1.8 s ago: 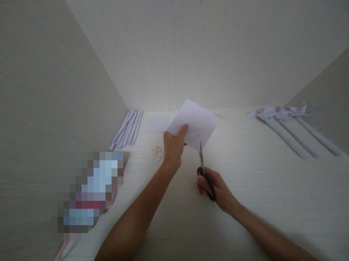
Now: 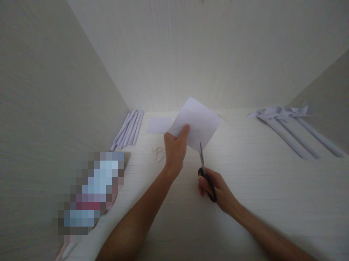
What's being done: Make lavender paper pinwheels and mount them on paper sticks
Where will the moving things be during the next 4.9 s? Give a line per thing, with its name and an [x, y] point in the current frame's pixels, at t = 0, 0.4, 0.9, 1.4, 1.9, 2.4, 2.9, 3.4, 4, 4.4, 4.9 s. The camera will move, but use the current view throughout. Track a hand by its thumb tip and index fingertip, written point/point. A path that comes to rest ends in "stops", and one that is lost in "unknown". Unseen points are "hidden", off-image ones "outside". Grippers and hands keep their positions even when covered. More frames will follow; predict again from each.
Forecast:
lavender paper square: [195, 125] [195, 125] [195, 124] [194, 124] [194, 124] [197, 127] [201, 130] [201, 131] [203, 133] [204, 134] [200, 131]
left hand: [190, 125]/[190, 129] [190, 125]/[190, 129] [190, 125]/[190, 129] [190, 125]/[189, 126] [190, 126]/[189, 127] [192, 127]/[191, 129] [197, 130]/[195, 131] [197, 130]/[196, 135] [199, 132]/[197, 134] [199, 132]/[198, 135] [195, 131]/[194, 134]

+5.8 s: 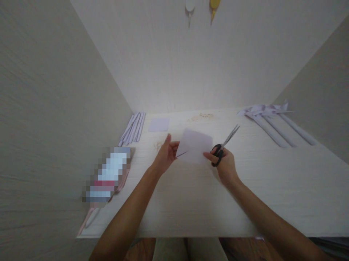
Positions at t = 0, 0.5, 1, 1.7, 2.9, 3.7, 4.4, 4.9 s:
lavender paper square: [194, 147] [193, 141] [182, 122] [187, 123] stops
black-handled scissors: [222, 146] [220, 146] [198, 156] stops
left hand: [173, 136]/[186, 146] [191, 149]/[191, 156] [182, 130]/[183, 135] [186, 131]/[187, 136] stops
right hand: [203, 153]/[212, 154] [202, 148]/[208, 151] [193, 158]/[193, 170] [190, 160]/[195, 171] stops

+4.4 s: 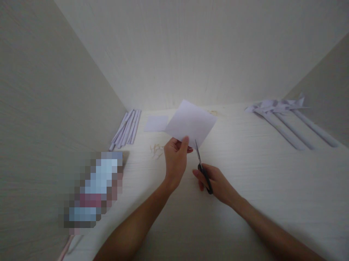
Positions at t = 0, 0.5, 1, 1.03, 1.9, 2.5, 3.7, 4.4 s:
lavender paper square: [191, 125] [191, 125] [191, 125] [191, 125] [200, 130] [200, 130] [175, 123] [201, 145]
black-handled scissors: [201, 166] [201, 166] [201, 166] [201, 166] [205, 163] [206, 163] [201, 166] [232, 152]
left hand: [188, 136]/[189, 142] [189, 136]/[189, 142] [189, 136]/[190, 141] [189, 136]/[190, 141] [196, 141]/[196, 147] [196, 141]/[196, 148] [182, 134]/[178, 131] [192, 144]/[191, 147]
right hand: [193, 170]/[200, 181] [192, 170]/[201, 183] [192, 170]/[201, 183] [192, 170]/[201, 183] [195, 167]/[201, 175] [195, 166]/[203, 177] [193, 172]/[200, 180] [211, 157]/[217, 157]

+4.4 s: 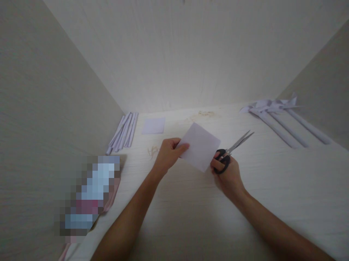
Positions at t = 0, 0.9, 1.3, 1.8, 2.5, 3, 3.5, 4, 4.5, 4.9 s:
lavender paper square: [198, 146] [201, 140] [201, 140] [201, 137] [180, 126] stops
black-handled scissors: [228, 152] [233, 153] [239, 155] [235, 154] [199, 167] stops
left hand: [189, 145]/[189, 148] [194, 141]/[194, 141] [194, 145]/[194, 140] [197, 145]/[199, 146] [180, 136]/[181, 135] [180, 137]/[182, 137] stops
right hand: [208, 158]/[215, 158] [210, 154]/[217, 158] [213, 153]/[220, 159] [211, 154]/[216, 159] [190, 173]/[196, 184] stops

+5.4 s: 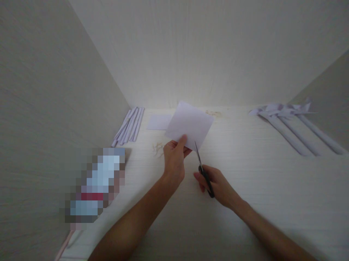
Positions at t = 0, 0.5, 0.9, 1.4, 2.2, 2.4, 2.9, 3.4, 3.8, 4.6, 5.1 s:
lavender paper square: [189, 125] [188, 126] [188, 126] [189, 126] [188, 126] [189, 126] [189, 126] [188, 126] [198, 131] [201, 135] [200, 134]
left hand: [188, 134]/[189, 137] [187, 134]/[188, 137] [187, 135]/[188, 137] [187, 134]/[188, 137] [187, 134]/[188, 137] [187, 134]/[188, 137] [187, 134]/[189, 138] [191, 135]/[190, 138] [197, 139]/[194, 142] [200, 143]/[197, 145] [201, 143]/[198, 144]

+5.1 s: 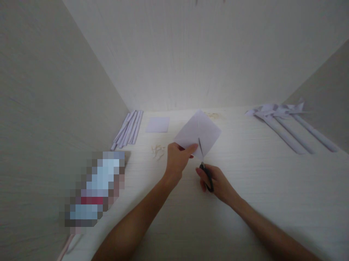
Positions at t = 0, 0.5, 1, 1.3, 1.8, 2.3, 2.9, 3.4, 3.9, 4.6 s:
lavender paper square: [198, 136] [198, 136] [198, 136] [198, 135] [172, 120] [199, 146] [210, 139] [185, 122] [182, 123] [187, 127]
black-handled scissors: [203, 165] [204, 165] [203, 165] [203, 164] [208, 163] [229, 153] [238, 156] [204, 165] [203, 167] [200, 169]
left hand: [198, 144]/[196, 145] [198, 144]/[196, 145] [199, 145]/[196, 145] [198, 144]/[196, 144] [177, 130]/[171, 125] [194, 147]/[192, 146] [207, 152]/[203, 151] [187, 132]/[186, 129] [185, 131]/[184, 131] [188, 134]/[188, 135]
right hand: [195, 169]/[201, 180] [196, 168]/[201, 180] [195, 169]/[202, 181] [194, 169]/[201, 179] [198, 166]/[202, 178] [208, 158]/[215, 161] [212, 156]/[221, 161] [197, 169]/[200, 178] [195, 172]/[200, 183] [192, 173]/[199, 184]

